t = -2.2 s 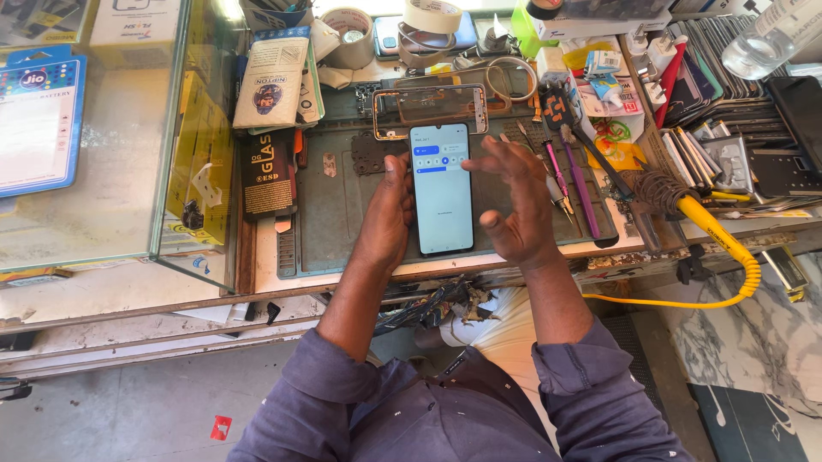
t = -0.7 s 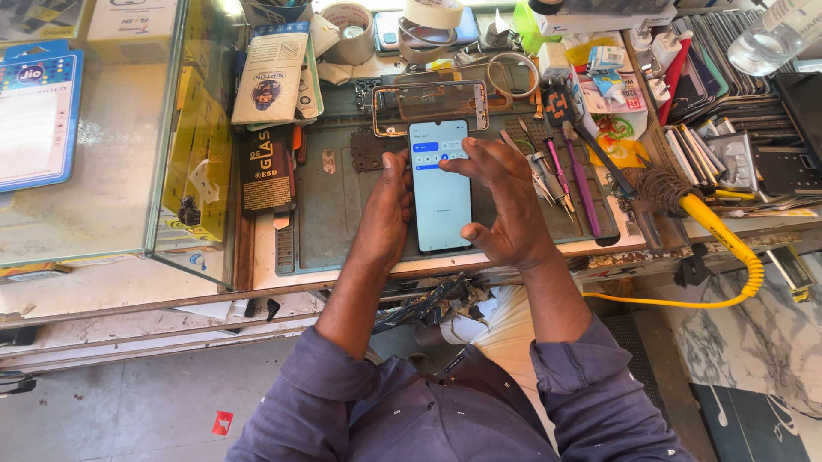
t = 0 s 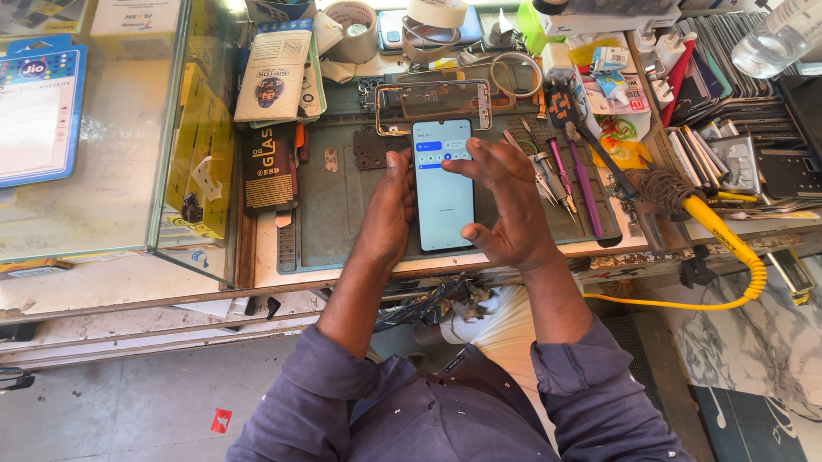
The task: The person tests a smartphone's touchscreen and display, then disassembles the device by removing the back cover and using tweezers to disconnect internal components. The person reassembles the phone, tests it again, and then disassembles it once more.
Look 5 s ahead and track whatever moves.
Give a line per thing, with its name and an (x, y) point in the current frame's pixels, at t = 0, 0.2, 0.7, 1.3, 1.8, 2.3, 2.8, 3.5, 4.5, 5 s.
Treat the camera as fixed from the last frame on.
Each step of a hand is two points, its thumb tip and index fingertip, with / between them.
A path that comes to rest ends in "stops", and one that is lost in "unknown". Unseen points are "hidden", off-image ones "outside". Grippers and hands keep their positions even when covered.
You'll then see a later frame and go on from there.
right hand: (463, 232)/(472, 140) (479, 208)/(486, 129) (488, 209)/(498, 132) (498, 247)/(475, 240) (489, 254)/(470, 243) (513, 247)/(479, 236) (529, 232)/(485, 221) (510, 237)/(471, 218) (504, 255)/(467, 230) (491, 267)/(462, 234)

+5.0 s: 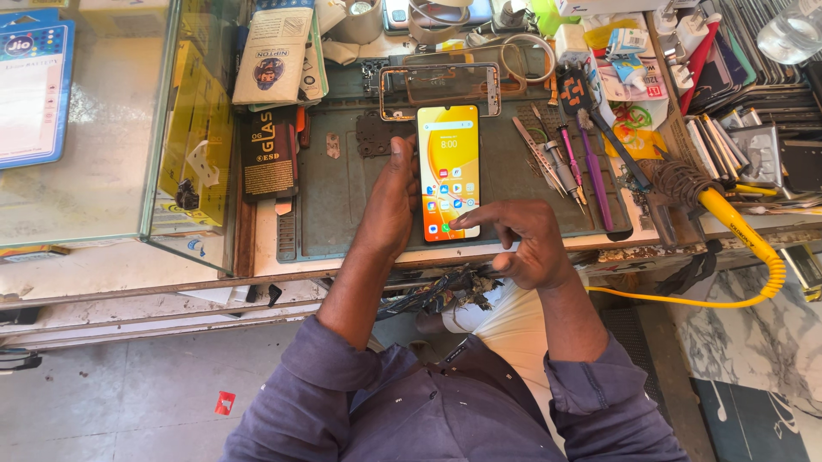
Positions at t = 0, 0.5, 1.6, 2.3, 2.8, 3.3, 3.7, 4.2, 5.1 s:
left hand: (395, 143)/(432, 131) (395, 141)/(430, 129) (389, 144)/(422, 134) (390, 144)/(426, 132) (392, 142)/(432, 132) (404, 148)/(433, 133) (427, 154)/(442, 136) stops
right hand: (499, 262)/(468, 225) (489, 274)/(466, 220) (535, 254)/(611, 143) (529, 245)/(560, 146) (488, 196)/(514, 140) (472, 199)/(481, 171) (473, 201)/(482, 173) (480, 143)/(471, 127) (475, 145)/(466, 134)

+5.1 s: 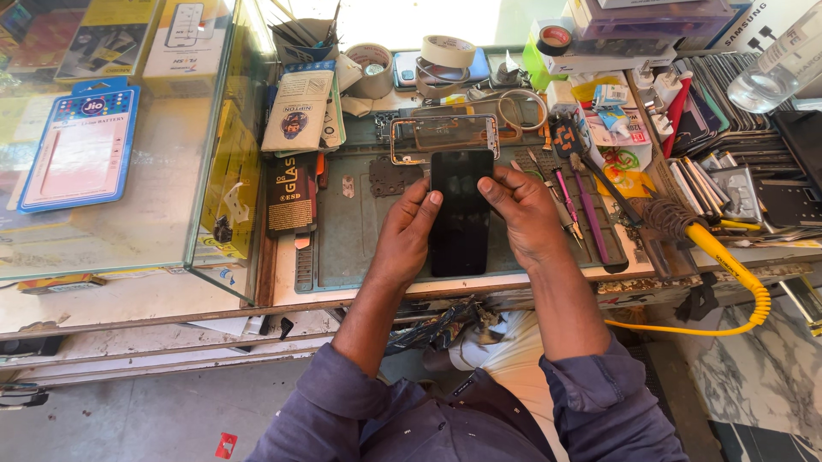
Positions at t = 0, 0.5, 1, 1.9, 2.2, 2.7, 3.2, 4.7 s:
smartphone with exposed back: (460, 213) (461, 213) (461, 212) (445, 200) stops
left hand: (438, 194)/(455, 180) (437, 195)/(453, 176) (438, 194)/(451, 175) (421, 188)/(433, 167) (425, 188)/(434, 169) (432, 193)/(433, 166) (437, 196)/(436, 167) (446, 200)/(438, 171)
right hand: (482, 185)/(473, 176) (483, 188)/(476, 176) (489, 192)/(478, 173) (462, 236)/(461, 204) stops

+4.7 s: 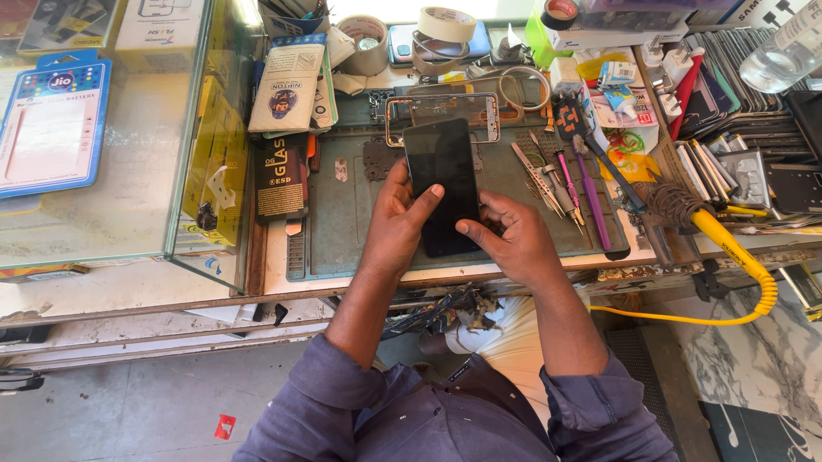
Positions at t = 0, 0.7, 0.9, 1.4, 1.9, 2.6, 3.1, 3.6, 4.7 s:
smartphone with exposed back: (444, 187) (446, 185) (450, 185) (446, 199) (452, 212) (458, 223) (452, 224) stops
left hand: (441, 188)/(433, 156) (439, 185)/(434, 158) (442, 185)/(438, 157) (342, 193)/(438, 140) (404, 194)/(449, 147) (408, 252)/(398, 199) (408, 261)/(403, 206) (408, 251)/(392, 187) (403, 244)/(395, 194)
right hand: (459, 228)/(461, 194) (466, 223)/(466, 188) (468, 221)/(469, 187) (480, 230)/(465, 209) (460, 260)/(466, 206) (478, 261)/(468, 210) (474, 257)/(462, 211) (461, 222)/(461, 200) (431, 215)/(434, 205)

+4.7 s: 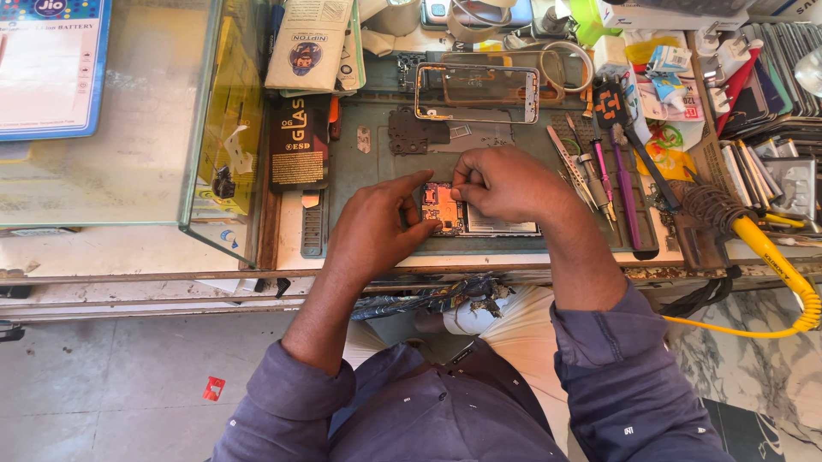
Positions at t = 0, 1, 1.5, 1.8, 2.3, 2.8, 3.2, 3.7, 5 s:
smartphone with exposed back: (473, 213) (473, 213) (473, 213) (473, 213) (473, 213) (473, 213) (473, 213) (471, 215) (461, 197)
left hand: (432, 227)/(428, 171) (430, 219)/(427, 171) (407, 194)/(413, 164) (408, 195)/(414, 164) (416, 200)/(418, 166) (422, 211)/(421, 168) (424, 212)/(421, 169) (422, 212)/(419, 170) (458, 209)/(428, 99)
right hand: (459, 196)/(462, 185) (463, 182)/(463, 174) (465, 184)/(466, 176) (463, 183)/(468, 176) (465, 185)/(469, 176) (463, 187)/(467, 177) (461, 189)/(466, 179) (460, 190)/(466, 179) (493, 245)/(484, 179)

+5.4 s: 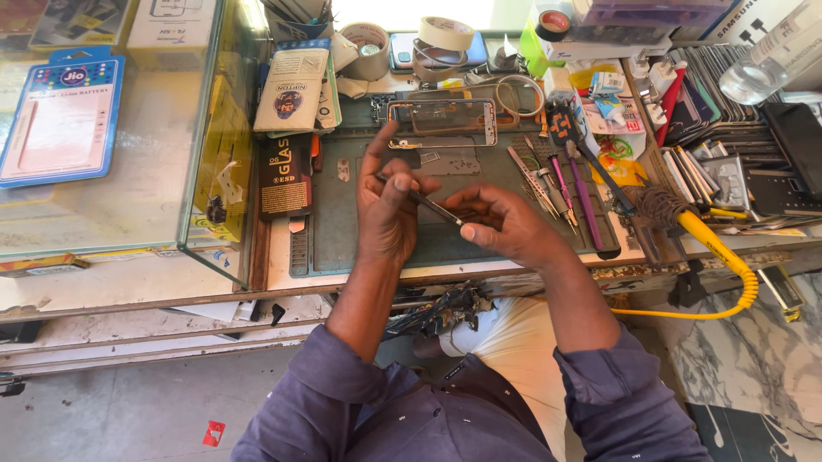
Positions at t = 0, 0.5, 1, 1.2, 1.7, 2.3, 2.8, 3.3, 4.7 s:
left hand: (407, 177)/(393, 125) (392, 170)/(385, 146) (394, 173)/(386, 150) stops
right hand: (463, 233)/(450, 204) (450, 211)/(446, 204) stops

